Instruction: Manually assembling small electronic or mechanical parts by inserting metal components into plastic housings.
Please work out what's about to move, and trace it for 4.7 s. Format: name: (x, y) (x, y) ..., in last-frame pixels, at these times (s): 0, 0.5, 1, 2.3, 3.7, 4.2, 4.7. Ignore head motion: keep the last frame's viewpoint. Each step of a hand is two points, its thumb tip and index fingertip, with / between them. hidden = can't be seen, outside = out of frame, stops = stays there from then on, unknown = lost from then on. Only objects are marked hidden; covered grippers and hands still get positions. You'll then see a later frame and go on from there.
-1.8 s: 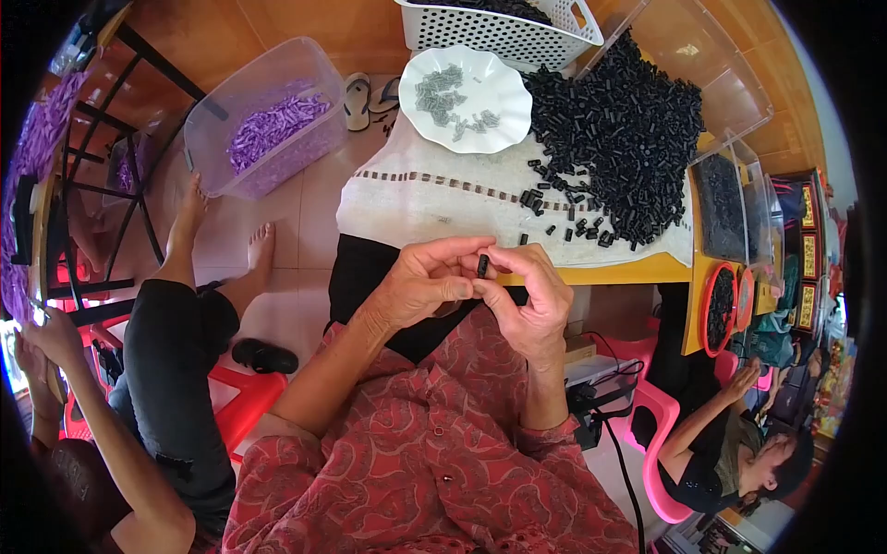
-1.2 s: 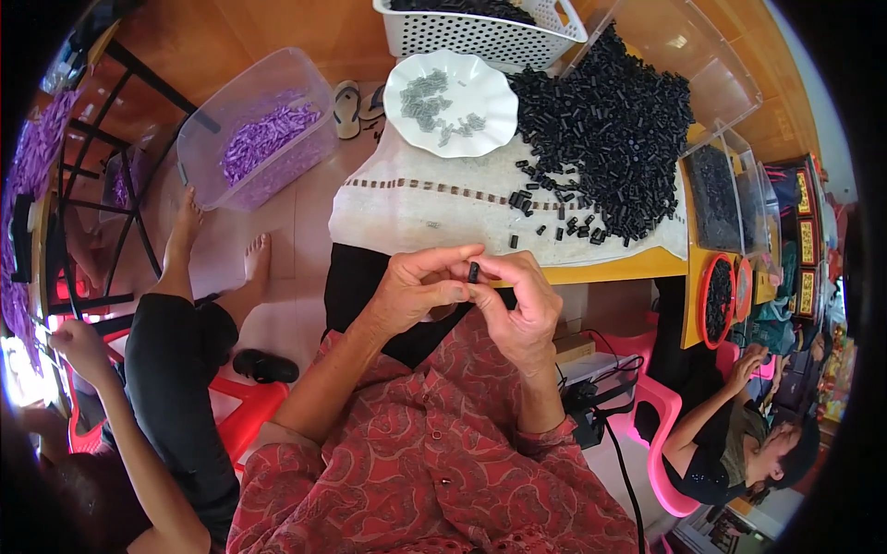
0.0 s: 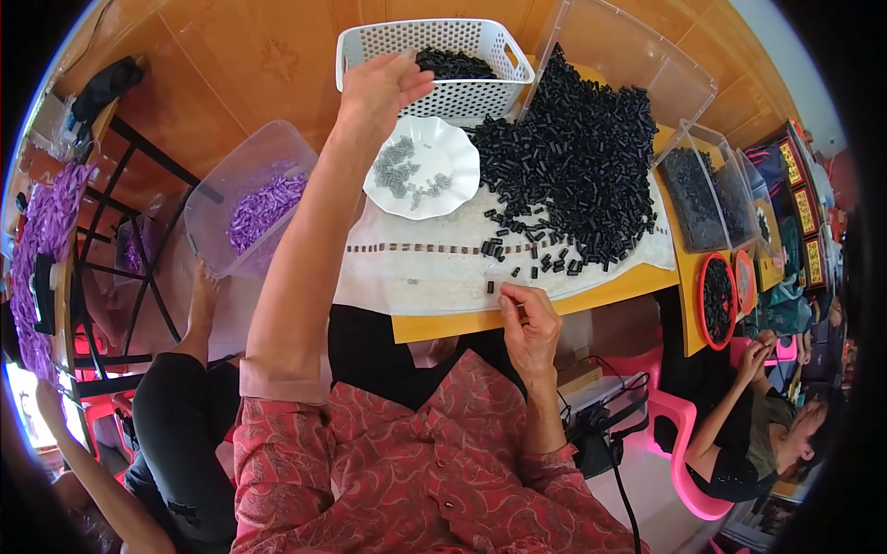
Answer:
black plastic housing: hidden hidden hidden hidden (476, 258) (445, 284) (431, 292)
left hand: (408, 50)/(414, 56) (431, 229)/(428, 224) (439, 240)/(446, 226) (444, 237)/(441, 236) (471, 271)/(478, 257) (438, 294)/(446, 269) (426, 303)/(429, 280)
right hand: (508, 297)/(510, 287) (503, 296)/(505, 286) (506, 297)/(506, 290) (521, 278)/(525, 271) (511, 282)/(514, 272) (510, 283)/(514, 274) (478, 276)/(482, 269)

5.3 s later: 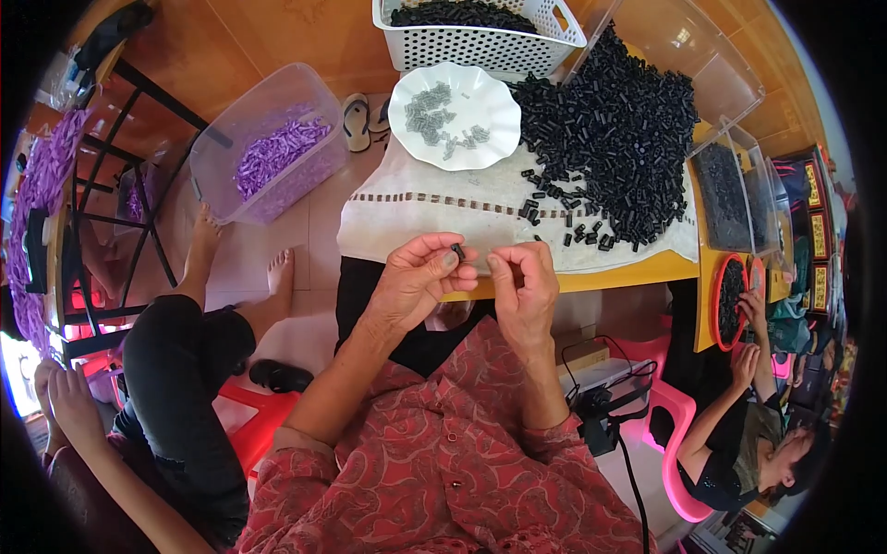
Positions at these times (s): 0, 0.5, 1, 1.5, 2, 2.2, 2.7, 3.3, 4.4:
small black plastic insert: (538, 238) (538, 238) (538, 238) (538, 238) (538, 238) (538, 238) (537, 240) (494, 263) (474, 270)
right hand: (497, 257)/(504, 255) (476, 272)/(481, 265) (476, 272)/(480, 267) (475, 271)/(481, 271) (499, 267)/(505, 266) (540, 252)/(547, 244) (544, 246)/(547, 241) (502, 271)/(501, 260) (477, 280)/(484, 273)

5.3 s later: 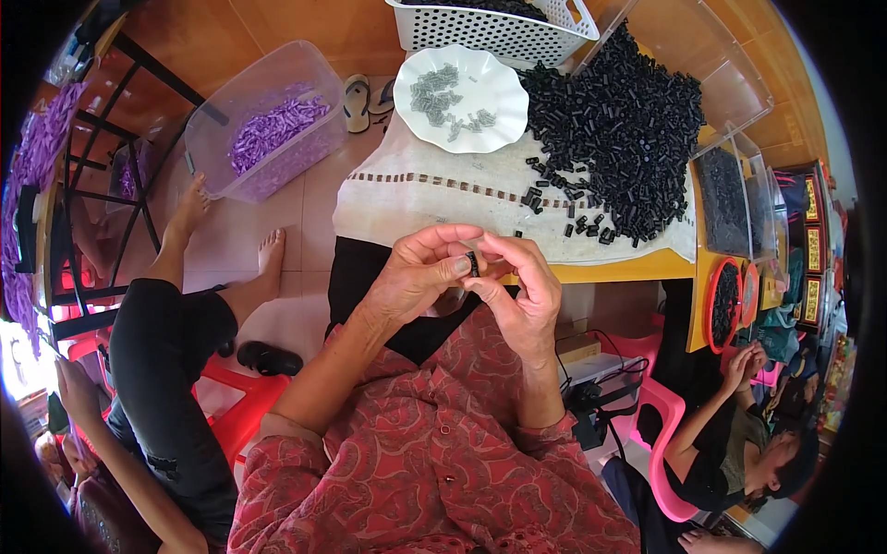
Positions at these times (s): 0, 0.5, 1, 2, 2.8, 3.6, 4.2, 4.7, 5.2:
left hand: (460, 257)/(472, 229) (467, 267)/(482, 239) (463, 268)/(489, 246) (472, 288)/(494, 244) (476, 282)/(489, 239) outside (444, 211)/(444, 198) (447, 225)/(449, 209) (447, 223)/(448, 208)
right hand: (472, 276)/(493, 239) (467, 285)/(483, 252) (475, 288)/(492, 255) (477, 290)/(497, 257) (483, 277)/(499, 253) (513, 261)/(522, 242) (541, 222)/(546, 212) (538, 224)/(540, 211) (539, 231)/(536, 219)

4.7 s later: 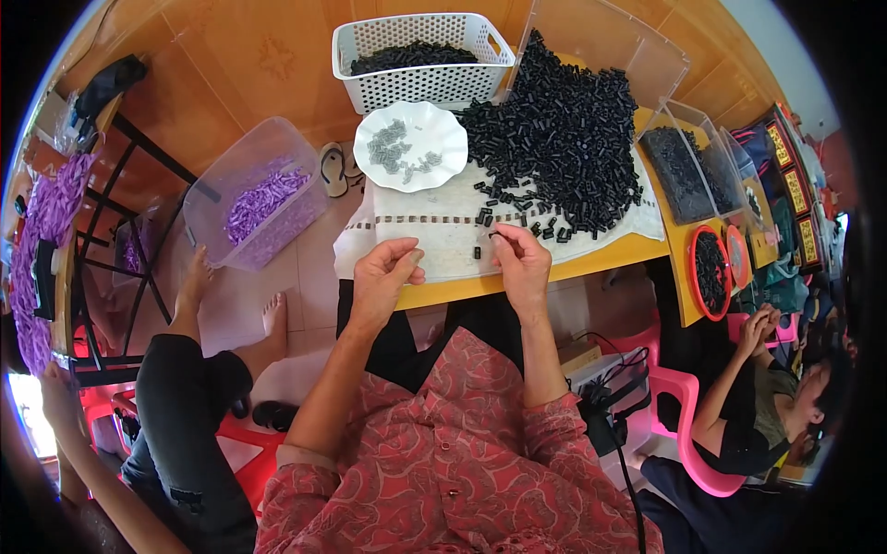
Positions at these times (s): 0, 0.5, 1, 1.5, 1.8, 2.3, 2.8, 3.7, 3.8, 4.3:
left hand: (416, 255)/(417, 243) (416, 255)/(416, 242) (406, 222)/(406, 213) (396, 194)/(395, 184) (392, 184)/(392, 174) (400, 183)/(395, 173) (410, 211)/(412, 202) (418, 239)/(418, 229) (423, 241)/(422, 231) (429, 246)/(431, 240)
right hand: (498, 240)/(497, 228) (498, 245)/(494, 236) (493, 252)/(492, 239) (497, 247)/(498, 233) (464, 228)/(456, 206) (428, 220)/(416, 205) (511, 244)/(497, 231) (521, 253)/(520, 242) (526, 243)/(527, 233) (512, 223)/(515, 217)

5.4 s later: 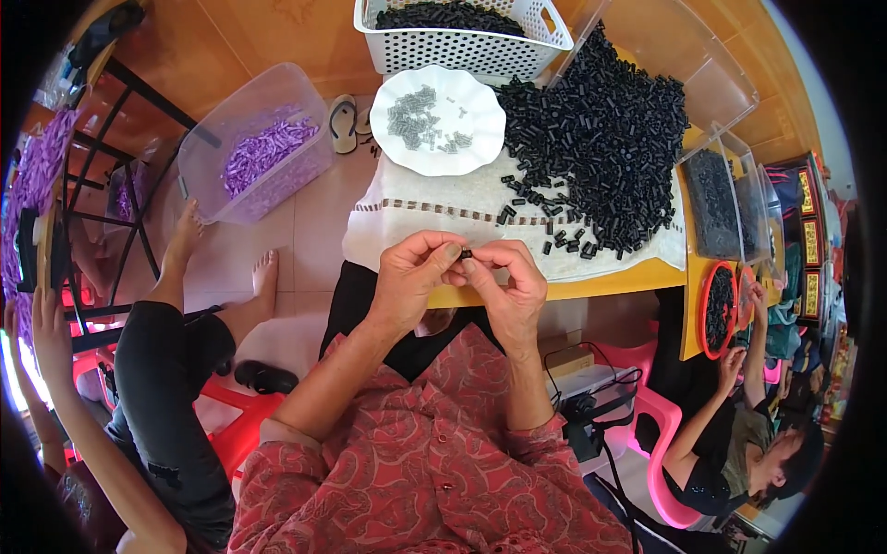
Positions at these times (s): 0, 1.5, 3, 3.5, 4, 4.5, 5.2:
black plastic housing: (466, 255) (464, 254) hidden (455, 286) (455, 277) stops
small black plastic insert: (515, 247) (515, 247) (515, 247) (515, 247) (501, 262) (463, 276) (459, 280)
left hand: (450, 247)/(461, 242) (457, 264)/(464, 245) (445, 308)/(455, 299) (445, 287)/(457, 279) (443, 280)/(452, 269) (437, 275)/(449, 257) (444, 279)/(458, 264)
right hand: (472, 263)/(478, 251) (492, 262)/(488, 264) (456, 314)/(465, 315) (529, 256)/(531, 242) (500, 270)/(507, 261) (466, 285)/(470, 277) (465, 290)/(469, 286)

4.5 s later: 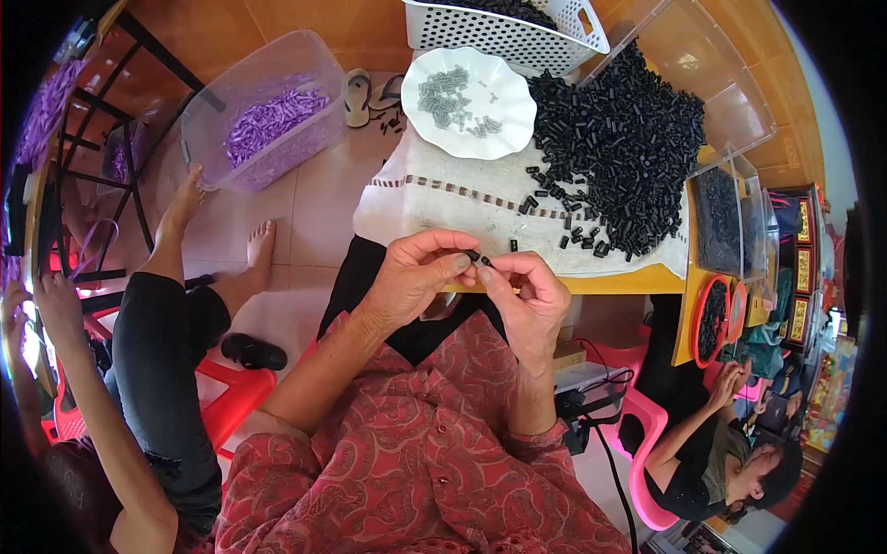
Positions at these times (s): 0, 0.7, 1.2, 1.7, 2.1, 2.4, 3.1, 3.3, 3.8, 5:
black plastic housing: (471, 256) (474, 261) (474, 268) (473, 266) (471, 275) (470, 278) (472, 270) stops
left hand: (459, 258)/(471, 241) (464, 263)/(479, 249) (464, 266)/(478, 259) (459, 259)/(474, 253) (461, 263)/(476, 266) (462, 269)/(474, 275) (458, 264)/(479, 254) (460, 261)/(474, 241) stops
right hand: (488, 271)/(494, 264) (485, 276)/(490, 272) (485, 279)/(491, 273) (478, 280)/(487, 273) (467, 288)/(492, 254) (464, 298)/(479, 254) (462, 290)/(481, 243) (460, 286)/(484, 240) (465, 285)/(481, 250) (471, 281)/(487, 249)

